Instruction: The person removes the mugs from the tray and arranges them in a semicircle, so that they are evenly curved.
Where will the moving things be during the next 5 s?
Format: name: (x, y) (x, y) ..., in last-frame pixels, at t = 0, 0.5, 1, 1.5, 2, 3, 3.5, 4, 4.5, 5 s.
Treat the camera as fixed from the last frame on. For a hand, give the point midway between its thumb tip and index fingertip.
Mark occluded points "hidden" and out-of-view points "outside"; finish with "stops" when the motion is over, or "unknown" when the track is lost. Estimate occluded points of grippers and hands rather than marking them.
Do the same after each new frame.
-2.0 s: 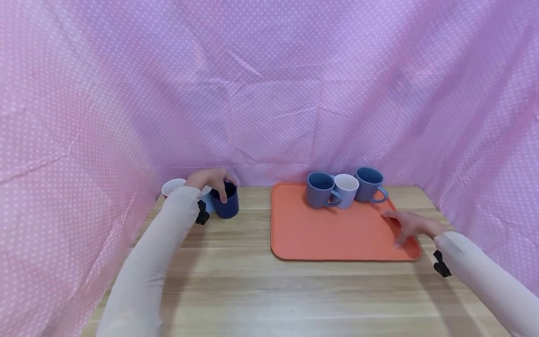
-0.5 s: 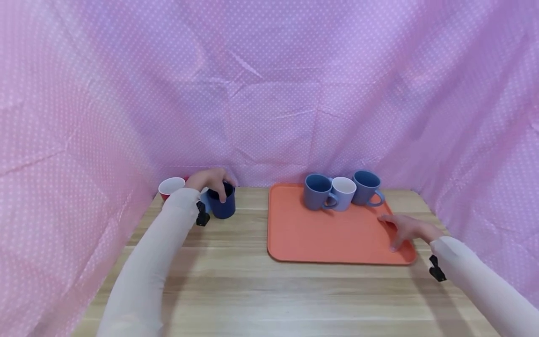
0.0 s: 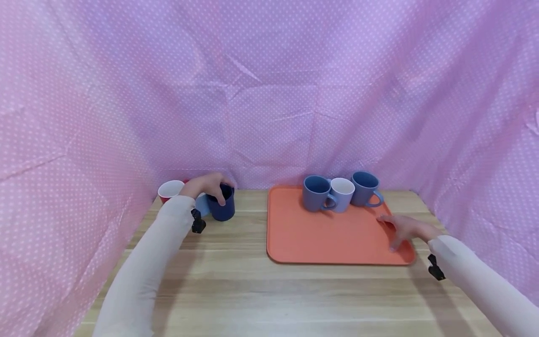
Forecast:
wide slate-blue mug: (316, 193) (316, 193) (316, 193) (316, 193) (316, 193) (316, 194) (316, 193) (315, 194) (313, 196) (304, 202)
left hand: (226, 196) (230, 192) (263, 185) (299, 183) (314, 186) (325, 187) (325, 188) (322, 189) (318, 193) (312, 197)

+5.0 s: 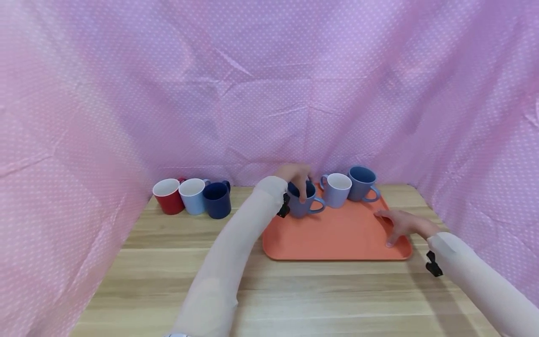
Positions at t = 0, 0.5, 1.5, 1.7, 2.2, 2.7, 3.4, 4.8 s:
wide slate-blue mug: (301, 198) (292, 198) (248, 206) (241, 209) (234, 214) stops
left hand: (308, 194) (299, 192) (254, 200) (248, 202) (239, 209) stops

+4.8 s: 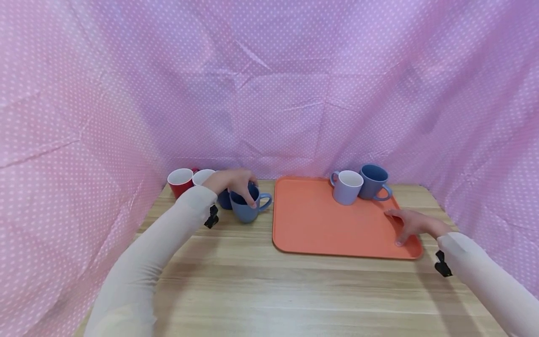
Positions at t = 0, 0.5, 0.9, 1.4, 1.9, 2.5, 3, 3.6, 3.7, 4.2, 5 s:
lavender mug with white interior: (348, 187) (348, 187) (348, 187) (348, 187) (348, 187) (348, 187) (348, 187) (349, 187) (348, 187) (346, 190) (337, 205)
left hand: (253, 198) (254, 197) (253, 195) (263, 189) (282, 187) (324, 179) (346, 182) (354, 181) (355, 179) (353, 182) (345, 203)

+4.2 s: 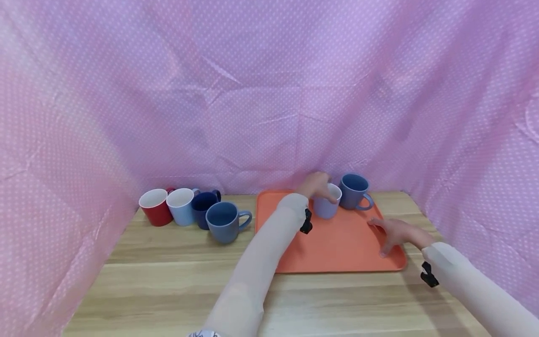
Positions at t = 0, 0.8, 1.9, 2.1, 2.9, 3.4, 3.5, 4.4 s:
lavender mug with white interior: (328, 201) (319, 219) (312, 229) (309, 231) (272, 237) (243, 241) (238, 242) (224, 260)
left hand: (333, 194) (326, 216) (322, 228) (319, 230) (279, 232) (248, 236) (244, 238) (228, 255)

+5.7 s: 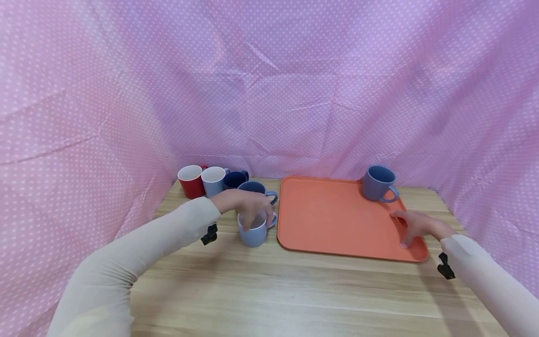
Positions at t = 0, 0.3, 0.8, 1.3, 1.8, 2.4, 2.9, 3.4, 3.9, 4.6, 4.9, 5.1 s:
left hand: (253, 230) (254, 230) (262, 229) (286, 222) (321, 211) (358, 188) (371, 178) (378, 177) (381, 177) stops

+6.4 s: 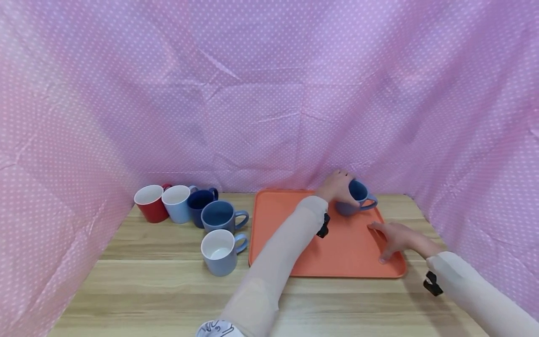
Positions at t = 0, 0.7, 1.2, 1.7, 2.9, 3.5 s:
wide slate-blue mug: (352, 198) (335, 214) (323, 227) (308, 235) (239, 252) (208, 267)
left hand: (358, 192) (340, 210) (327, 223) (313, 233) (241, 247) (208, 265)

